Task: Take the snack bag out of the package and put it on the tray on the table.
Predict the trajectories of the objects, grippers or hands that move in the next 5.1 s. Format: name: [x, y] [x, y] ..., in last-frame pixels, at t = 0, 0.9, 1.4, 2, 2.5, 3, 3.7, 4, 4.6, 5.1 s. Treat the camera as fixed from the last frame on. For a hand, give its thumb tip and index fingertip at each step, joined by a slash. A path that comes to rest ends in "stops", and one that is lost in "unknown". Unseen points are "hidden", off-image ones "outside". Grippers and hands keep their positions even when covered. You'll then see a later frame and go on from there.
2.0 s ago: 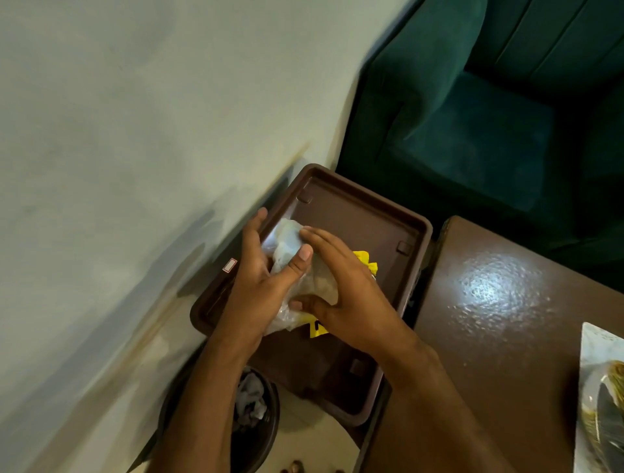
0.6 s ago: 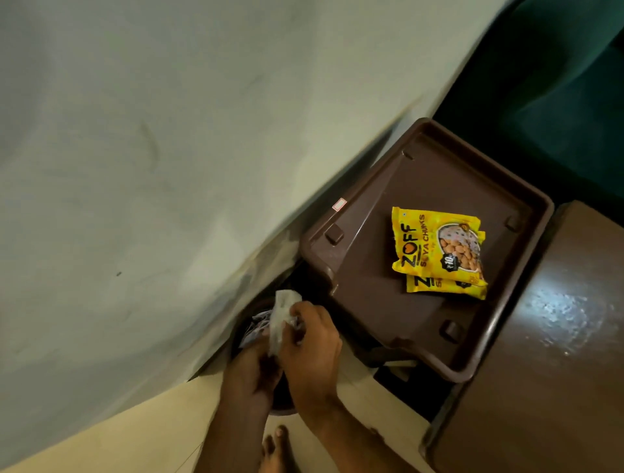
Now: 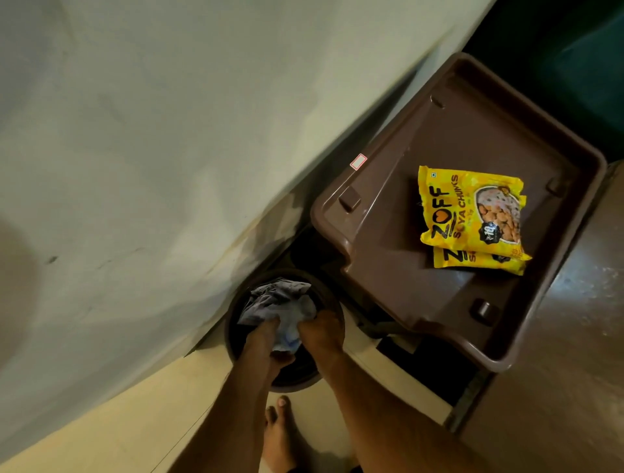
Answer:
clear plastic wrapper: [289, 325] [328, 338] stops
yellow Zoff soya chunks bag: [472, 212] [472, 212] [438, 210] [452, 189] [434, 210] [396, 190] [389, 199] [384, 216] [382, 210] [387, 214]
yellow Zoff soya chunks bag: [478, 259] [478, 259] [478, 259] [478, 259] [478, 259] [478, 259] [479, 238] [483, 233] [563, 184] [533, 198]
left hand: [280, 319]/[280, 325] [361, 268]/[372, 263] [453, 203]/[436, 212] [532, 175]/[490, 150] [497, 176]/[477, 182] [442, 159]/[441, 159] [430, 162]/[430, 162] [423, 176]/[417, 180] [417, 173]/[408, 175] [436, 205]/[406, 182]
right hand: [306, 317]/[314, 312] [387, 289]/[380, 270] [501, 220]/[526, 204] [520, 212]/[549, 161] [496, 209]/[495, 200] [514, 189]/[521, 180] [501, 217]/[503, 210] [463, 245]/[501, 197] [515, 200]/[533, 195] [492, 214]/[544, 214]

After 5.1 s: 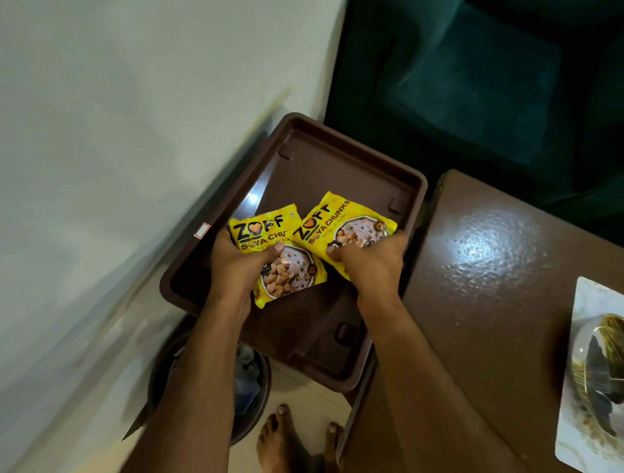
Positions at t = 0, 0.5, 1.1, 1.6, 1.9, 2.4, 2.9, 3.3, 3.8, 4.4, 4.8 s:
yellow Zoff soya chunks bag: [276, 254] [275, 254] [272, 254] [269, 247] [300, 238] [487, 302] outside outside [610, 360] [606, 371] [593, 369]
yellow Zoff soya chunks bag: [344, 232] [329, 229] [344, 248] [361, 250] [417, 263] outside outside outside outside outside outside
left hand: [284, 249]/[260, 232] [281, 247]/[261, 228] [282, 249]/[266, 231] [277, 239]/[264, 222] [306, 215]/[301, 207] [504, 271]/[499, 273] outside outside outside/[622, 328] outside/[610, 344] [622, 343]/[590, 322]
right hand: [328, 247]/[377, 235] [311, 238]/[356, 184] [325, 245]/[343, 233] [353, 223]/[364, 227] [402, 229]/[405, 236] [613, 297]/[608, 291] outside outside outside outside outside

